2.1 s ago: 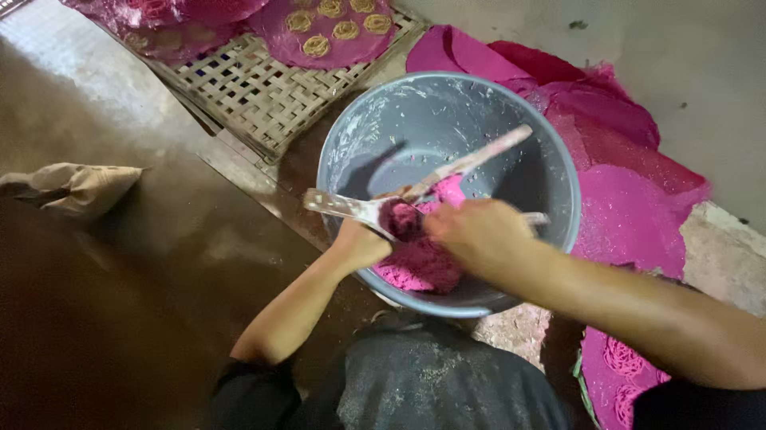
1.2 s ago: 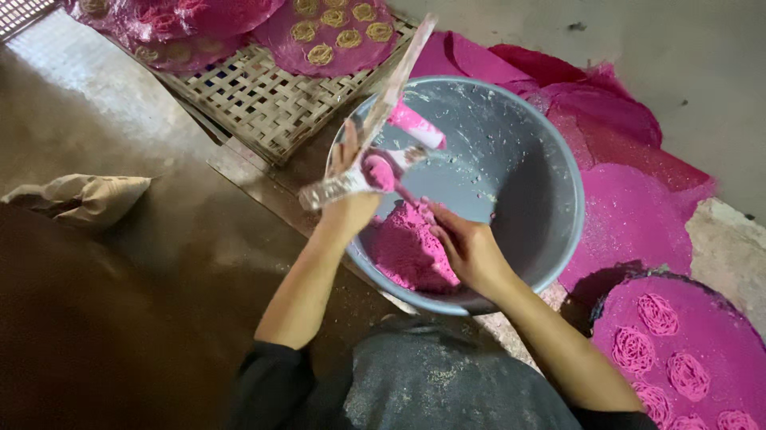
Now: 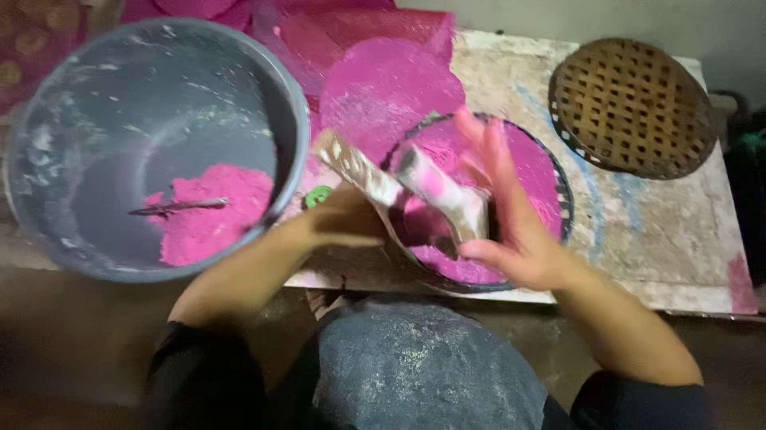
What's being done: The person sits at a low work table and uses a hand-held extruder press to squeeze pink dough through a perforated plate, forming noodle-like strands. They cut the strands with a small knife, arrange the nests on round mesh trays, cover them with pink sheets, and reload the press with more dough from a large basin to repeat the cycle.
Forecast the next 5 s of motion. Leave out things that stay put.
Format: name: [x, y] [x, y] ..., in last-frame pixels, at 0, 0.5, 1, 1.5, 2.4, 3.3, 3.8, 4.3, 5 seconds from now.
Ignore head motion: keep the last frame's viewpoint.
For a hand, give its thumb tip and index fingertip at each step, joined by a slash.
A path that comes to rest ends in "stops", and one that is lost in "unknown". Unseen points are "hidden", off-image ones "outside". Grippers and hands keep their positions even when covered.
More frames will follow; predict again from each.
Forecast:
hand-held dough extruder press: [425, 209] [605, 206] [643, 215] [556, 234] [542, 211] [556, 207] [556, 213] [544, 176] [556, 156]
round pink mesh sheet with pink noodle nests: [485, 197] [485, 197] [449, 194] [460, 190] stops
left hand: [414, 223]/[416, 203] [403, 249]/[366, 219] [378, 146]/[388, 131] [467, 137]/[534, 122] [467, 131]/[482, 139] [479, 223]/[486, 194] [462, 122]/[518, 128] [464, 117]/[477, 127] [477, 89]/[495, 99]
right hand: [473, 252]/[481, 151] [599, 289]/[562, 209] [637, 298]/[595, 223] [602, 281]/[533, 293] [570, 255]/[555, 286] [584, 246]/[560, 266] [589, 245]/[545, 267] [571, 203]/[561, 250] [578, 185]/[568, 215]

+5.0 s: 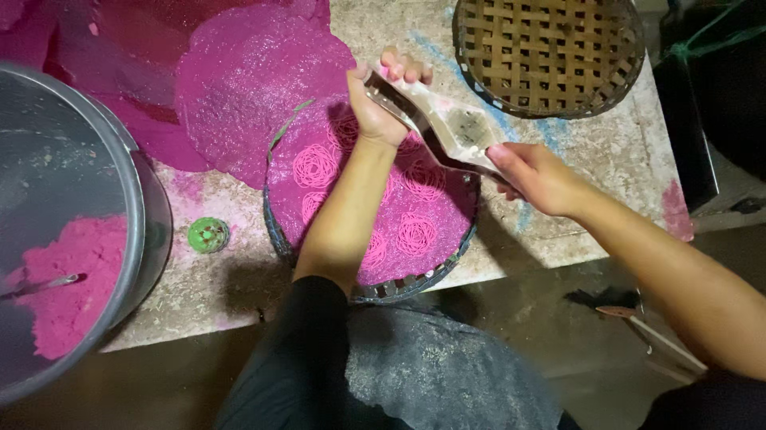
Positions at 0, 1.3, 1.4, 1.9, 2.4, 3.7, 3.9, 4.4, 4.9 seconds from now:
hand-held dough extruder press: [457, 131] [572, 208] [583, 215] [576, 199] [535, 198] [550, 200] stops
round pink mesh sheet with pink noodle nests: [371, 191] [371, 191] [371, 191] [376, 180] [377, 175] [385, 164] [379, 168] [358, 179] [355, 181]
left hand: [365, 56]/[387, 66] [401, 173]/[398, 174] [405, 164]/[406, 165] [294, 149]/[300, 129] [291, 209]/[278, 194] [305, 209]/[295, 203] [309, 207]/[297, 202] [286, 218]/[265, 213] [280, 219]/[266, 220]
right hand: [497, 149]/[497, 177] [586, 251]/[531, 226] [592, 258]/[542, 224] [564, 228]/[557, 244] [507, 185]/[538, 163] [445, 118]/[451, 111] [441, 124]/[438, 116] [404, 135]/[400, 119] [398, 132]/[388, 118]

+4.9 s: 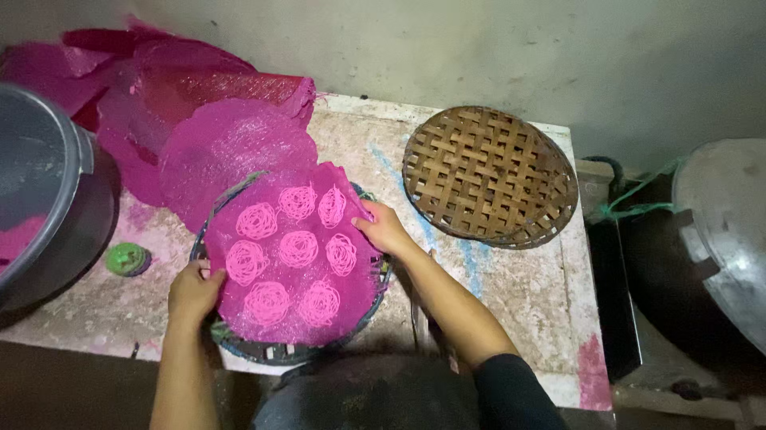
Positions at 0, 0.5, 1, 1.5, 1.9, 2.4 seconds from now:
hand-held dough extruder press: [425, 328] [425, 328] [425, 328] [460, 314] [482, 317] [485, 342]
round pink mesh sheet with pink noodle nests: [296, 251] [436, 184] [488, 173] stops
empty round pink mesh sheet: [236, 159] [236, 159] [236, 159] [236, 159] [242, 150] [216, 145]
left hand: [226, 268]/[216, 265] [378, 166]/[379, 155] [317, 177]/[314, 165] [229, 209]/[243, 192] [251, 215]/[260, 199] [201, 139]/[203, 137]
right hand: [351, 220]/[348, 205] [495, 169]/[496, 151] [465, 286]/[489, 255] [467, 349]/[504, 334] [484, 345]/[523, 354] [485, 355]/[524, 363]

